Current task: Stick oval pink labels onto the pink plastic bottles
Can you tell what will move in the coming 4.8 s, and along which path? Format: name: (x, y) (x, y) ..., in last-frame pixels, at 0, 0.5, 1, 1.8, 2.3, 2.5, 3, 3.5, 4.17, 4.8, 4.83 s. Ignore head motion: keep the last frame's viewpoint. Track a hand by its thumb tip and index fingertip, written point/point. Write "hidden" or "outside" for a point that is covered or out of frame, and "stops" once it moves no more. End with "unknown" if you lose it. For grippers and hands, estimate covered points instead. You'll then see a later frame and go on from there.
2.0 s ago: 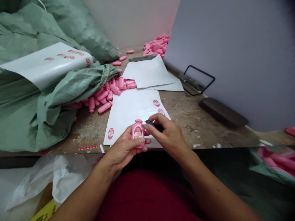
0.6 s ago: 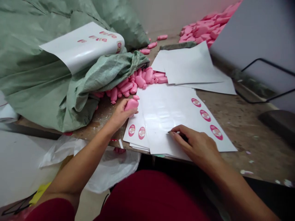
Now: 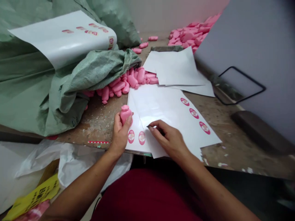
pink plastic bottle: (126, 115) (135, 110) (135, 110) (135, 110) (134, 110) (134, 110) (155, 140) (160, 144) (160, 145) (157, 147) (158, 148)
black tweezers: (155, 129) (142, 131) (141, 132) (141, 130) (141, 131) hidden hidden hidden hidden hidden hidden
oval pink label: (142, 138) (142, 138) (142, 138) (142, 138) (133, 136) (134, 137) (164, 151) (169, 151) (164, 149) (161, 152) (161, 152)
left hand: (131, 116)/(128, 113) (140, 109)/(139, 105) (137, 108)/(138, 104) (137, 109)/(138, 105) (137, 108)/(138, 105) (138, 109)/(137, 105) (151, 121)/(161, 126) (157, 125)/(165, 128) (165, 134)/(166, 130) (165, 148)/(161, 135) (162, 143)/(160, 135)
right hand: (151, 128)/(150, 128) (141, 130)/(140, 132) (139, 131)/(139, 134) (139, 129)/(139, 132) (136, 130)/(141, 133) (137, 132)/(145, 137) (166, 140)/(168, 145) (169, 141)/(173, 147) (166, 138)/(170, 146) (212, 128)/(208, 130) (217, 128)/(213, 129)

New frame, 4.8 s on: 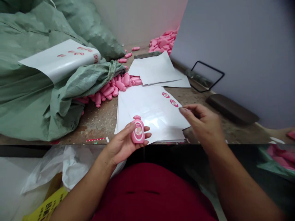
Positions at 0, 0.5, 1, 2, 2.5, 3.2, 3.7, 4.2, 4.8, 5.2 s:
pink plastic bottle: (138, 130) (129, 130) (91, 167) hidden hidden hidden hidden hidden hidden hidden
pink plastic bottle: hidden hidden hidden (97, 102) (133, 118) (151, 112) stops
black tweezers: hidden hidden hidden hidden (182, 126) (181, 122) (173, 123) (172, 123) (173, 123) (185, 114)
white label backing sheet: (154, 114) (155, 114) (150, 114) (143, 110) stops
oval pink label: (138, 131) (129, 131) hidden hidden hidden hidden hidden hidden hidden hidden
oval pink label: (182, 113) (182, 113) (182, 113) (182, 113) (182, 113) (182, 113) (182, 113) (182, 113) (163, 129) (172, 120)
left hand: (138, 125)/(141, 121) (132, 124)/(131, 122) (92, 153)/(92, 144) (100, 106)/(97, 99) (136, 119)/(130, 113) (158, 116)/(153, 113) (162, 112)/(159, 110) (162, 112)/(159, 109) (155, 108)/(155, 108) (158, 108)/(156, 110)
right hand: (181, 109)/(182, 111) (179, 117)/(180, 120) (187, 112)/(186, 118) (186, 113)/(185, 119) (175, 125)/(175, 127) (175, 121)/(173, 123) (169, 121)/(168, 123) (169, 122)/(169, 125) (168, 121)/(170, 124) (178, 113)/(183, 119)

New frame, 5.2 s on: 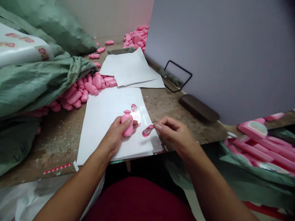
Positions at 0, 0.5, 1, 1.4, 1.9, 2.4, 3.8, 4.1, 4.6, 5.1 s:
pink plastic bottle: (127, 123) (133, 138) (131, 139) (131, 137) (122, 132) (119, 132) (127, 141) (127, 140) (126, 140) (123, 140)
black tweezers: (159, 126) hidden hidden hidden hidden (150, 133) hidden hidden hidden (147, 136)
oval pink label: (147, 131) (133, 152) (130, 150) (128, 150) (137, 146) (136, 146) (113, 160) (117, 156) (118, 157) (114, 163)
left hand: (132, 119)/(131, 119) (122, 119)/(139, 125) (120, 120)/(137, 124) (126, 123)/(135, 124) (138, 135)/(127, 120) (137, 136)/(126, 122) (118, 125)/(133, 126) (118, 125)/(132, 125) (132, 132)/(133, 128) (138, 154)/(128, 127)
right hand: (151, 125)/(158, 131) (137, 133)/(144, 140) (136, 132)/(144, 138) (136, 133)/(143, 139) (141, 131)/(147, 138) (145, 132)/(145, 135) (132, 141)/(138, 144) (133, 141)/(137, 143) (136, 139)/(138, 142) (144, 137)/(144, 138)

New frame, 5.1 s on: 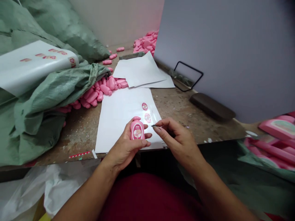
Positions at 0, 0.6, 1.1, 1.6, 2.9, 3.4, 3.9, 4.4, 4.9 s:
pink plastic bottle: (137, 130) (133, 154) (137, 163) (128, 145) (132, 135) (134, 135) (132, 133) (127, 124) (130, 127)
black tweezers: (158, 127) (155, 165) (162, 172) (140, 160) (145, 143) (146, 145) (151, 139) (157, 129) (149, 132)
oval pink label: (137, 132) (133, 157) (137, 167) (129, 146) (133, 135) (136, 135) (134, 131) (131, 132) (134, 133)
left hand: (151, 141)/(140, 120) (127, 143)/(135, 139) (134, 152)/(139, 142) (122, 133)/(131, 131) (126, 125)/(136, 126) (129, 125)/(137, 125) (126, 123)/(134, 121) (123, 120)/(126, 114) (127, 121)/(129, 116)
right hand: (156, 128)/(156, 129) (150, 165)/(144, 161) (154, 171)/(149, 170) (143, 160)/(137, 157) (142, 143)/(134, 142) (138, 142)/(136, 145) (138, 136)/(139, 139) (142, 129)/(143, 139) (133, 130)/(141, 140)

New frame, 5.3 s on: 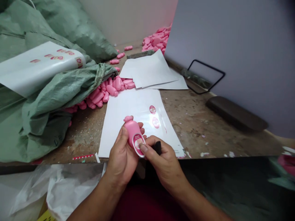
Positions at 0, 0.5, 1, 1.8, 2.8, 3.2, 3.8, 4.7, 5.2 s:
pink plastic bottle: (133, 131) (122, 134) (122, 137) (135, 143) (137, 142) (137, 141) (137, 138) (140, 146) (76, 184)
black tweezers: (156, 148) (157, 151) (166, 145) (160, 143) (157, 138) (158, 139) (157, 143) (164, 133) (177, 129)
white label backing sheet: (136, 121) (136, 121) (136, 121) (136, 121) (136, 121) (136, 121) (136, 121) (136, 121) (136, 131)
left hand: (128, 124)/(131, 120) (140, 135)/(126, 121) (141, 138)/(128, 124) (122, 128)/(136, 128) (129, 127)/(140, 127) (143, 135)/(138, 127) (149, 146)/(138, 125) (138, 137)/(143, 131) (80, 150)/(83, 142)
right hand: (141, 142)/(147, 152) (140, 145)/(146, 154) (147, 147)/(149, 149) (143, 143)/(146, 151) (142, 138)/(146, 146) (143, 138)/(147, 146) (146, 139)/(145, 139) (149, 131)/(153, 135) (164, 127)/(164, 128)

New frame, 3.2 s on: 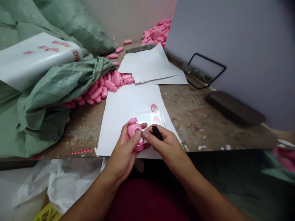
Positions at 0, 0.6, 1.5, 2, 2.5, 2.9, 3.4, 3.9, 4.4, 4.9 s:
pink plastic bottle: (136, 134) (135, 131) (138, 140) (75, 177) hidden hidden hidden hidden hidden hidden
pink plastic bottle: hidden hidden hidden hidden hidden (134, 124) (148, 137) stops
black tweezers: (156, 133) (155, 136) (163, 126) (176, 123) (173, 118) (166, 116) (162, 122) (160, 123) (161, 121) (158, 124)
white label backing sheet: (135, 118) (135, 118) (135, 118) (135, 126) (133, 122) (133, 120) (126, 126) stops
oval pink label: (157, 121) (157, 121) (157, 121) (157, 121) (157, 121) (157, 121) (157, 121) (157, 121) (157, 121) (150, 120)
left hand: (141, 128)/(137, 121) (148, 139)/(137, 119) (137, 131)/(142, 125) (79, 145)/(82, 137) (98, 96)/(100, 94) (129, 125)/(133, 118) (137, 137)/(145, 133) (141, 136)/(151, 130) stops
right hand: (142, 132)/(146, 139) (144, 132)/(144, 133) (148, 125)/(152, 129) (163, 121)/(162, 123) (174, 117)/(168, 117) (165, 115)/(161, 116) (159, 121)/(157, 123) (158, 121)/(156, 125) stops

